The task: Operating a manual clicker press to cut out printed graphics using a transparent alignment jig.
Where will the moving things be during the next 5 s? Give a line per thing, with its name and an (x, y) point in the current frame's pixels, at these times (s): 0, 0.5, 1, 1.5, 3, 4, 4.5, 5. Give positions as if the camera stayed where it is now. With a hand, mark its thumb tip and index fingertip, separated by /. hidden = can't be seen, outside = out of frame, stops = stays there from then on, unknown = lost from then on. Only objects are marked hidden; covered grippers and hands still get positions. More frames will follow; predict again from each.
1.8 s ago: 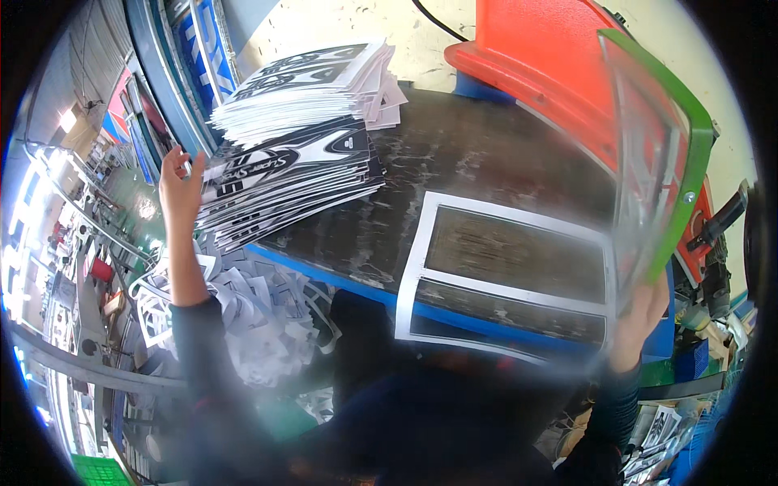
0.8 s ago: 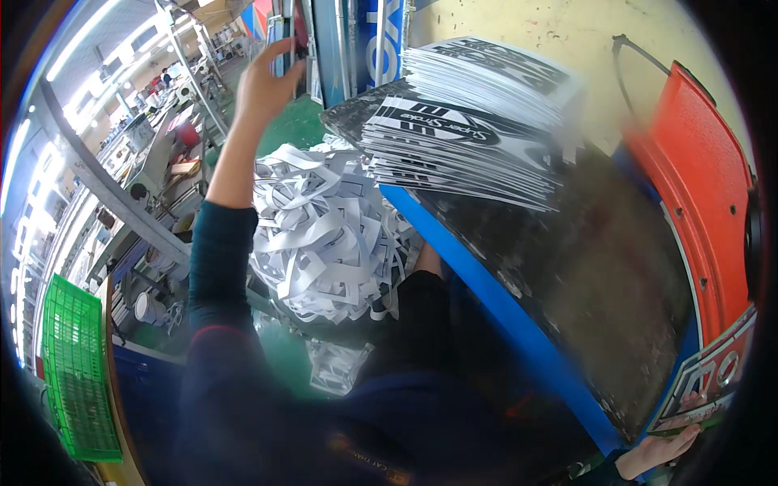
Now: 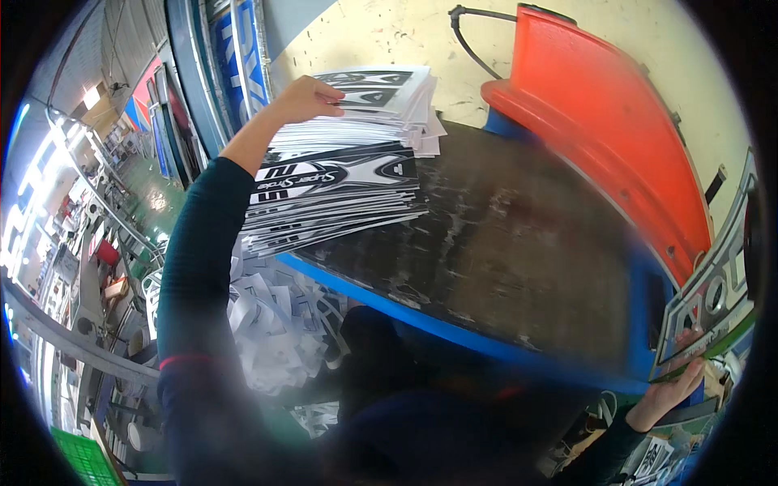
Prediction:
transparent cutting jig with green edge: (708, 292) (713, 303) (716, 305) (721, 296) (538, 280) (538, 286) (553, 288) (556, 287)
printed SuperStroke sheet with white border: (365, 87) (362, 89) (359, 92) (533, 262) (536, 253) stops
left hand: (341, 112)/(342, 98) (333, 109)/(337, 101) (315, 86)/(310, 82) (495, 294)/(534, 282) (440, 310)/(462, 230) (417, 309)/(455, 231) (447, 306)/(438, 231) (433, 303)/(433, 229)
right hand: (696, 365)/(701, 334) (692, 378)/(697, 348) (687, 383)/(692, 354) (687, 363)/(682, 339) (560, 342)/(588, 303) (582, 347)/(613, 283) (589, 354)/(623, 291) (588, 352)/(620, 290)

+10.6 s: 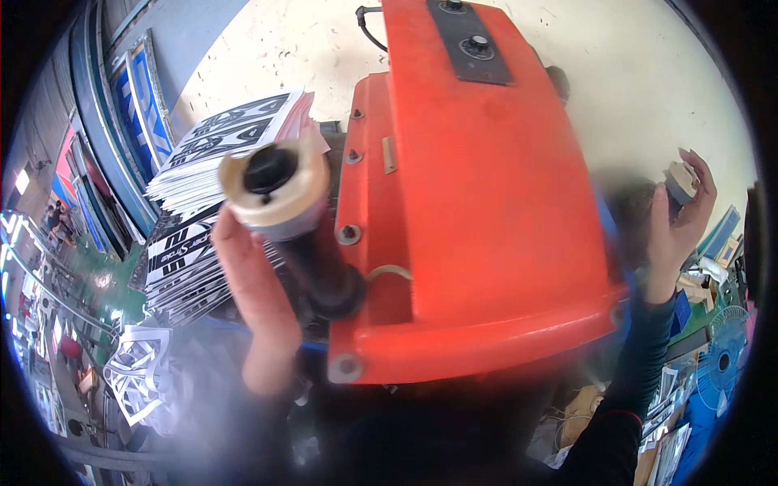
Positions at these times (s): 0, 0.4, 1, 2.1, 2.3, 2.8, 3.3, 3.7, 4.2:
transparent cutting jig with green edge: (394, 273) (394, 273) (394, 273) (465, 273) (458, 273) (457, 244) (512, 180) (540, 174) (583, 161)
orange clicker press swing arm: (480, 200) (504, 189) (542, 129) (538, 145) stops
printed SuperStroke sheet with white border: (462, 230) (462, 230) (462, 230) (462, 230) (462, 230) (462, 230) (462, 230) (462, 230) (461, 247)
cut-out SuperStroke graphic: hidden hidden hidden hidden hidden hidden (429, 241) (196, 218) (222, 224)
left hand: (233, 269)/(229, 198) (381, 326)/(333, 220) (376, 336)/(356, 245) (367, 333)/(362, 256) (364, 333)/(359, 254) (349, 228)/(364, 218) (356, 218)/(345, 218) (121, 224)/(121, 222) (466, 270)/(467, 210)
right hand: (664, 183)/(693, 155) (681, 166)/(703, 152) (686, 189)/(671, 192) (516, 322)/(527, 273) (506, 326)/(521, 277) (522, 316)/(541, 273) (565, 291)/(567, 258) (582, 287)/(574, 258) (602, 283)/(594, 251)

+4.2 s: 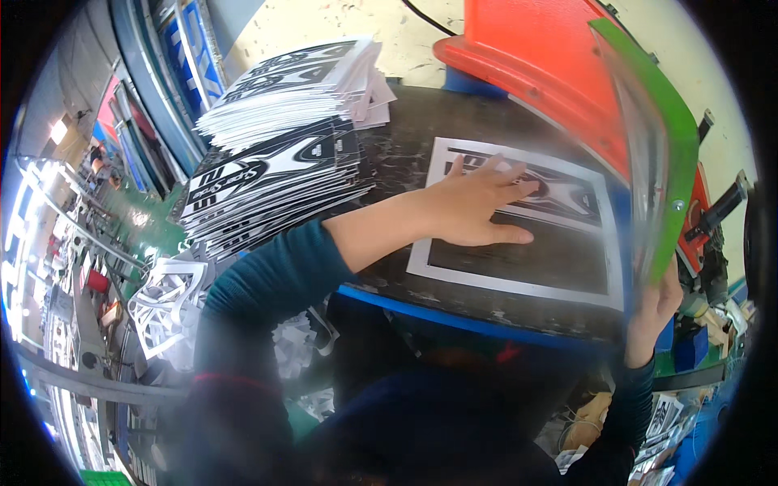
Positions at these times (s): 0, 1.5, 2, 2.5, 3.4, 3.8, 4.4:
transparent cutting jig with green edge: (654, 152) (506, 235) (508, 239) (512, 241) (528, 247) stops
printed SuperStroke sheet with white border: (520, 216) (508, 283) stops
left hand: (522, 240)/(531, 180) (398, 276)/(413, 199) unknown
right hand: (650, 285)/(646, 252) (549, 306)/(578, 262) (549, 307)/(579, 262) (562, 309)/(592, 234) (589, 315)/(609, 254) stops

